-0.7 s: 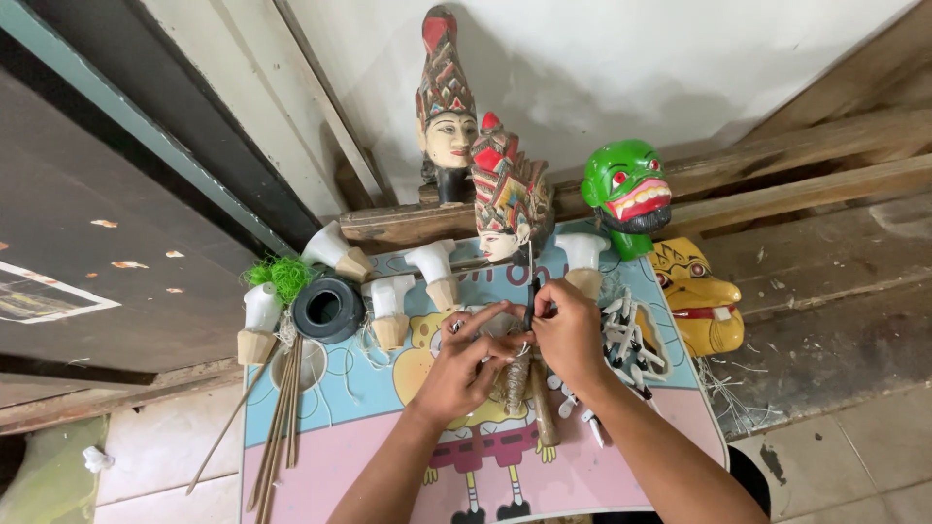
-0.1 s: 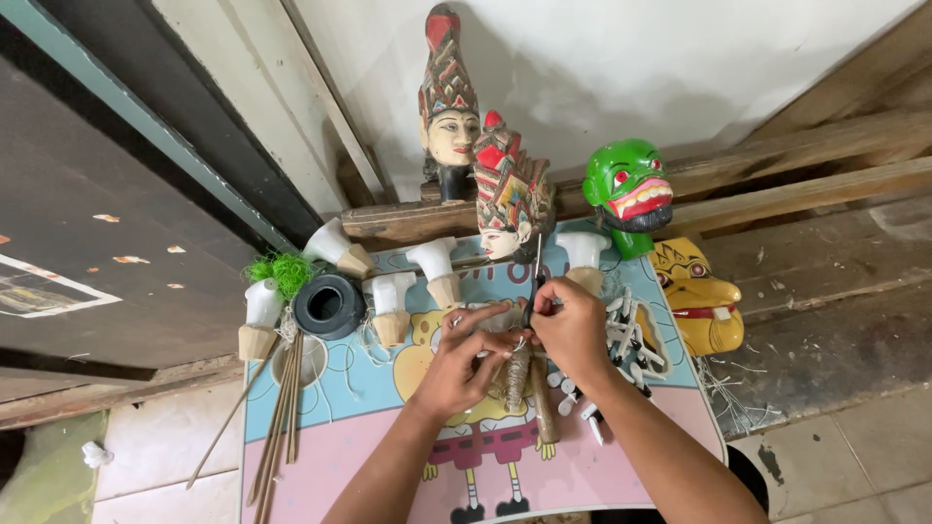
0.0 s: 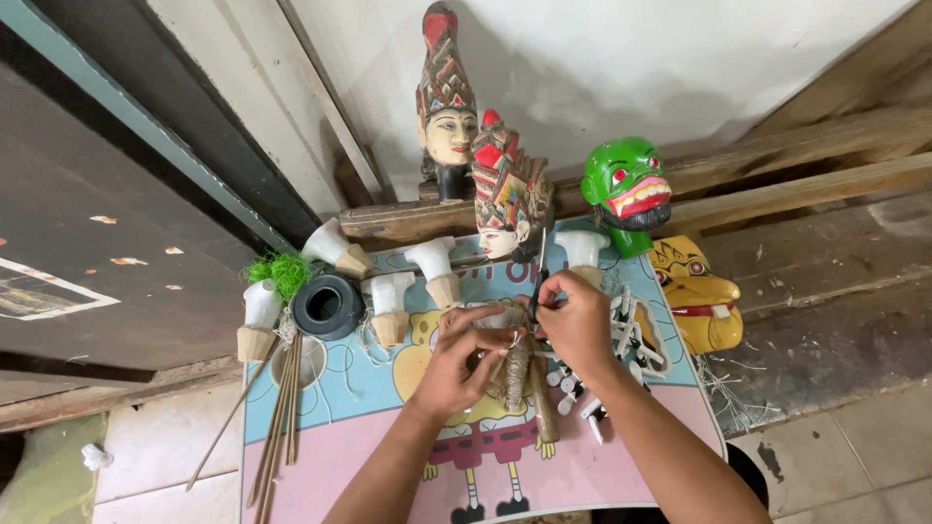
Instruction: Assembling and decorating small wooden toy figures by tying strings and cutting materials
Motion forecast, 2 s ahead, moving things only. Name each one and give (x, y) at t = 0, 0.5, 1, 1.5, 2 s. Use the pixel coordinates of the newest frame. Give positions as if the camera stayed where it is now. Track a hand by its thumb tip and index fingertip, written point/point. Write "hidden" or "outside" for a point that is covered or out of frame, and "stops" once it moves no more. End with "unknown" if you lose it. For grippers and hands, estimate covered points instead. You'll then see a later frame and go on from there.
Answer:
black-handled scissors: (539, 285) (537, 310) stops
left hand: (506, 349)/(501, 353) (472, 324)/(477, 324) (456, 314)/(461, 315) (458, 314)/(460, 315) (464, 319)/(465, 322)

